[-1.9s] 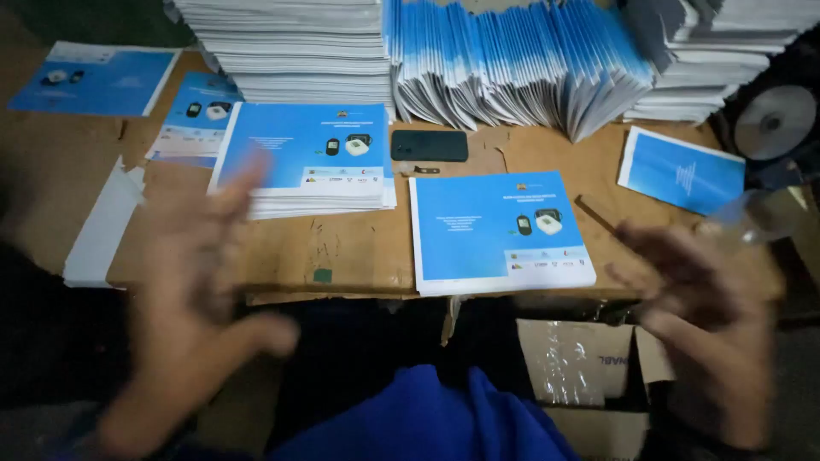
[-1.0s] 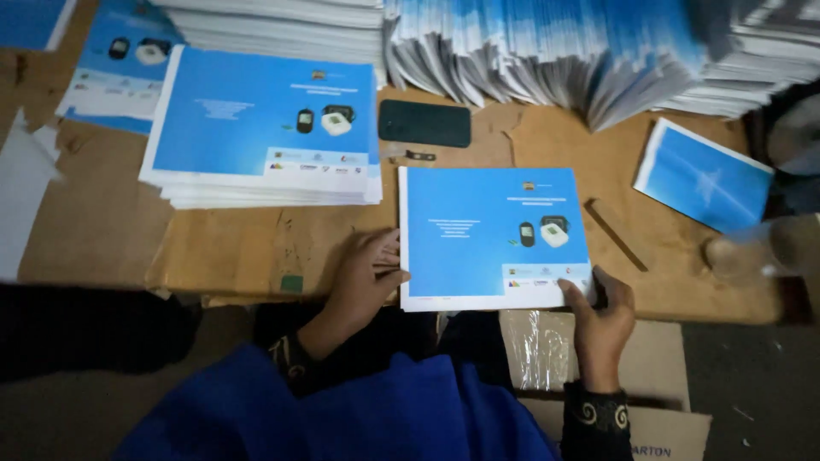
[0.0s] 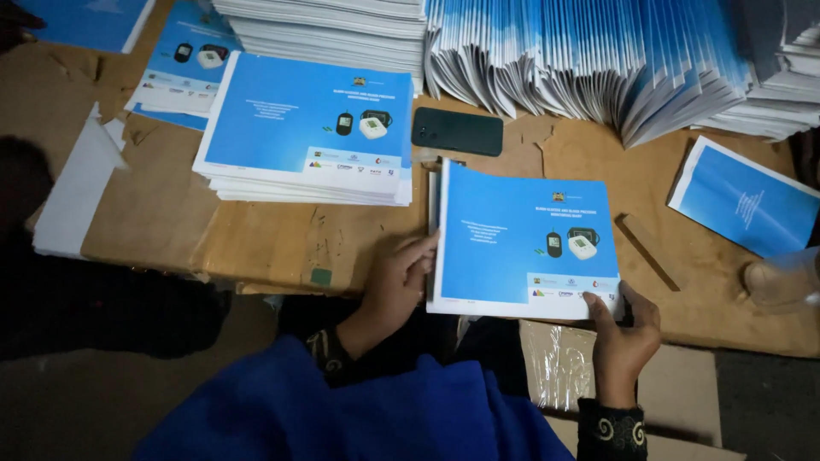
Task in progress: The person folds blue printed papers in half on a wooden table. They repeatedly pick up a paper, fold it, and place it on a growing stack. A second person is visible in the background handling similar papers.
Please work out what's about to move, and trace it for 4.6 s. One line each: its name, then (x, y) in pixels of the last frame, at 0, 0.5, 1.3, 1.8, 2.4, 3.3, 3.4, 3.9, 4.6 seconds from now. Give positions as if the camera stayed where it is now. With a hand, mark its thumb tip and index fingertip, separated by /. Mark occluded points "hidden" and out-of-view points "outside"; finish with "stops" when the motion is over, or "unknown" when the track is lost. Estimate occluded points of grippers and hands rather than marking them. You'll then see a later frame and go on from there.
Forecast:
blue printed paper sheet: (528, 243) (536, 239) (572, 234) (516, 257) (536, 310) (522, 340) (520, 337) (535, 302) (492, 259)
left hand: (420, 260)/(440, 229) (488, 242)/(502, 244) (490, 242)/(464, 265) (472, 250)/(479, 237) (515, 354)/(525, 315) (514, 312)/(505, 304) (493, 300)/(485, 276) (472, 258)/(469, 252) (453, 219)/(471, 208)
right hand: (592, 297)/(622, 284) (585, 299)/(621, 288) (589, 289)/(618, 277) (603, 328)/(568, 290) (573, 326)/(578, 308) (539, 336)/(546, 333) (554, 328)/(559, 326) (565, 272)/(578, 261) (511, 220)/(514, 185)

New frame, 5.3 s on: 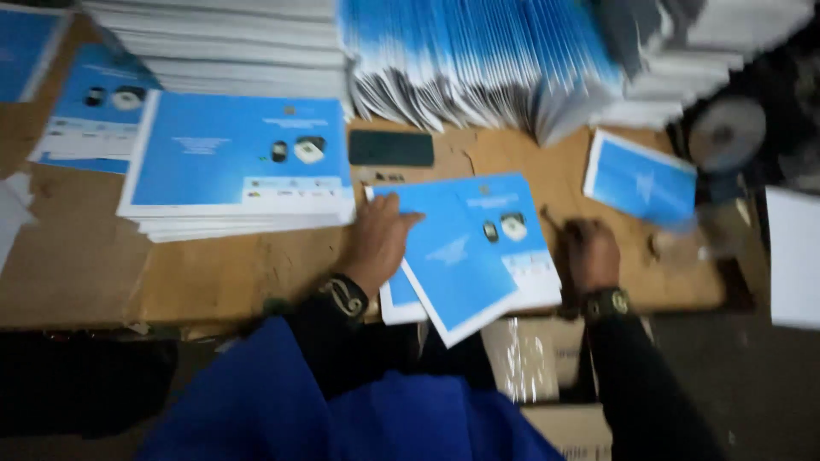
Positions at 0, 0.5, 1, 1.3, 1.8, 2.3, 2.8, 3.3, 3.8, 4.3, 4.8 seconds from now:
blue printed paper sheet: (455, 262) (453, 262) (453, 258) (451, 255) (505, 209) (597, 213) stops
blue printed paper sheet: (500, 224) (500, 224) (500, 224) (500, 224) (500, 224) (500, 224) (500, 224) (454, 254) (447, 268) (471, 276) (445, 290)
flat wooden stick: (556, 227) (484, 234) (476, 222) (543, 277) (599, 257) (581, 258) (558, 268) (570, 250) (565, 262) stops
left hand: (407, 222)/(417, 220) (397, 222)/(421, 220) (392, 227)/(415, 211) (389, 229)/(412, 210) (429, 218)/(409, 164) (448, 318)/(456, 278) (416, 239)/(412, 199) (417, 222)/(406, 187) (421, 226)/(412, 202) (423, 221)/(430, 211) (414, 232)/(394, 199)
right hand: (564, 235)/(569, 224) (499, 244)/(493, 237) (488, 220)/(477, 217) (548, 288)/(537, 277) (563, 259)/(580, 256) (567, 272)/(585, 274) (546, 283)/(565, 293) (570, 266)/(589, 247) (564, 286)/(544, 264) (579, 315)/(563, 260) (506, 349)/(495, 303)

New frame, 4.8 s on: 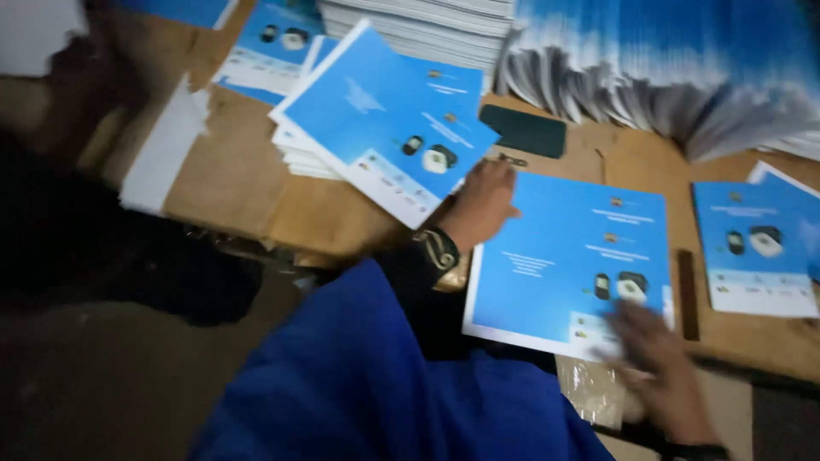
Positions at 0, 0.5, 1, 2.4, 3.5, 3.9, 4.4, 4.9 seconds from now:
blue printed paper sheet: (564, 282) (580, 273) (593, 254) (718, 282) (672, 299) (653, 369) (661, 374) (674, 405)
left hand: (522, 218)/(510, 180) (509, 190)/(509, 180) (525, 182)/(515, 160) (555, 208)/(534, 171) (557, 286)/(545, 281) (528, 280)/(543, 271) (579, 335)/(588, 304) (573, 320)/(563, 314)
right hand: (601, 360)/(601, 310) (574, 348)/(574, 298) (569, 333)/(576, 286) (705, 283)/(748, 285) (536, 330)/(567, 271) (600, 321)/(609, 297) (621, 323)/(637, 302) (595, 335)/(618, 310)

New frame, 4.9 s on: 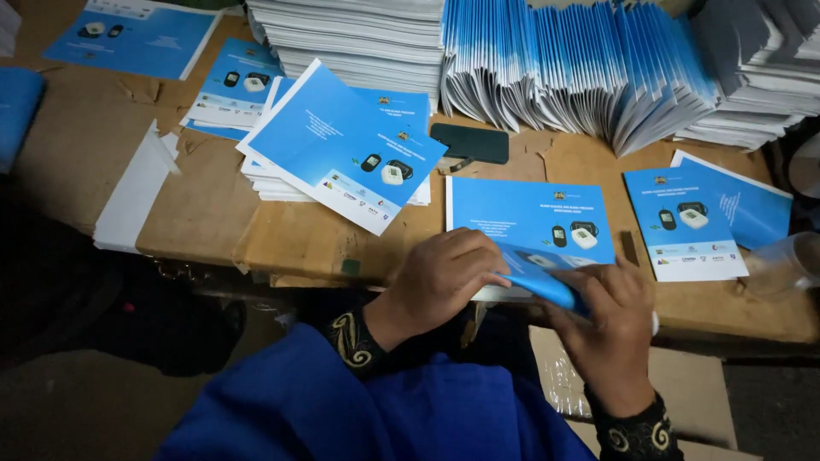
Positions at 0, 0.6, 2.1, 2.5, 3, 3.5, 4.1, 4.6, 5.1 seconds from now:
blue printed paper sheet: (541, 278) (541, 288) (517, 251) (513, 255) (514, 252) (516, 253) (514, 251) (646, 197) (699, 232)
flat wooden stick: (629, 248) (629, 248) (622, 246) (584, 266) (520, 195) (594, 285) (611, 263) (706, 243) (648, 250)
left hand: (512, 279)/(502, 273) (490, 245)/(486, 240) (498, 276)/(477, 221) (501, 264)/(483, 214) (502, 268)/(487, 213) (501, 270)/(486, 214) (501, 271)/(483, 216) (499, 273)/(506, 235) (509, 296)/(514, 265)
right hand: (539, 297)/(552, 271) (569, 285)/(574, 279) (612, 236)/(627, 217) (583, 280)/(586, 256) (530, 198)/(526, 183) (603, 316)/(590, 304) (590, 268)/(598, 266) (696, 258)/(712, 268) (637, 259)/(661, 246)

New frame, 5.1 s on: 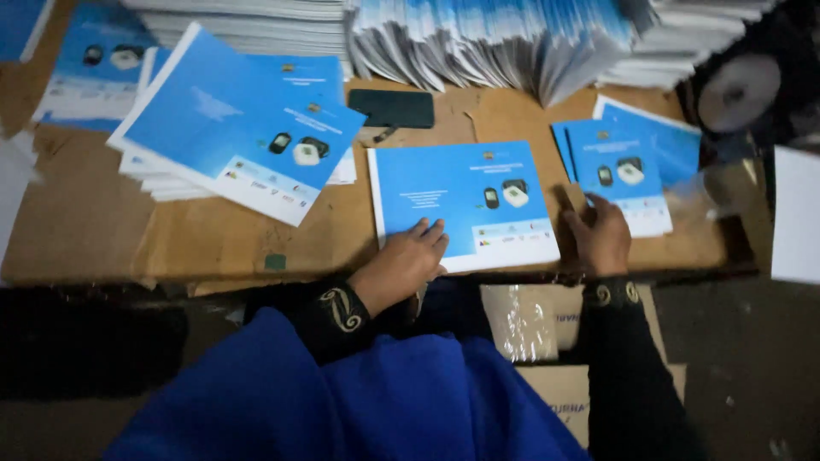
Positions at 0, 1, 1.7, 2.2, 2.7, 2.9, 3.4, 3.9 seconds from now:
blue printed paper sheet: (463, 207) (475, 210) (467, 219) (472, 211) (478, 197) (475, 200) (471, 205) (480, 201)
flat wooden stick: (577, 202) (565, 233) stops
left hand: (447, 270)/(448, 237) (441, 272)/(441, 240) (408, 307)/(409, 266) (507, 232)/(500, 220) (534, 218)/(504, 222) (530, 220)/(503, 223) (529, 211)/(504, 218) (536, 213)/(508, 216)
right hand: (567, 213)/(588, 196) (563, 220)/(555, 216) (557, 259)/(557, 248) (545, 269)/(558, 274) (525, 280)/(533, 280) (526, 281)/(531, 280) (542, 275)/(548, 268) (516, 282)/(540, 266)

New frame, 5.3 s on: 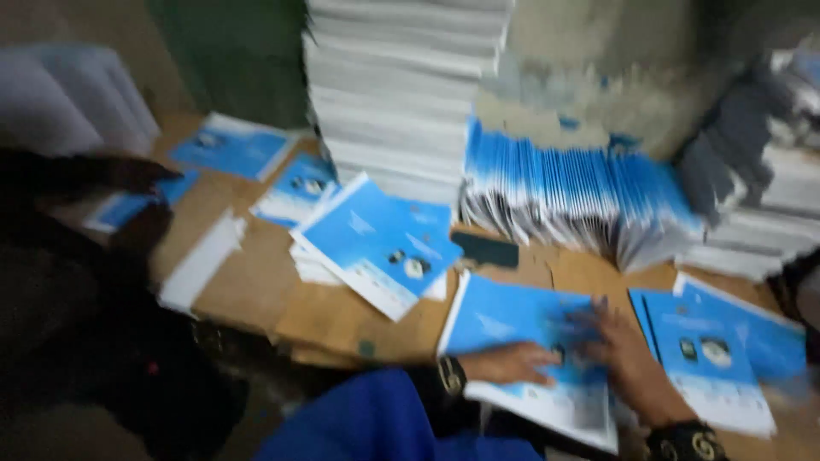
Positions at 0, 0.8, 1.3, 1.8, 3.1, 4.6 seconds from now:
blue printed paper sheet: (528, 352) (567, 324) (551, 323) (488, 317) (516, 366) (500, 347)
left hand: (549, 383)/(552, 368) (479, 306)/(473, 271) (483, 335)/(480, 334) (471, 330)/(473, 315) (491, 353)/(490, 361) (477, 295)/(472, 300)
right hand: (587, 346)/(568, 332) (606, 364)/(631, 353) (561, 379)/(578, 356) (527, 387)/(501, 351) (505, 397)/(526, 360) (502, 338)/(512, 305)

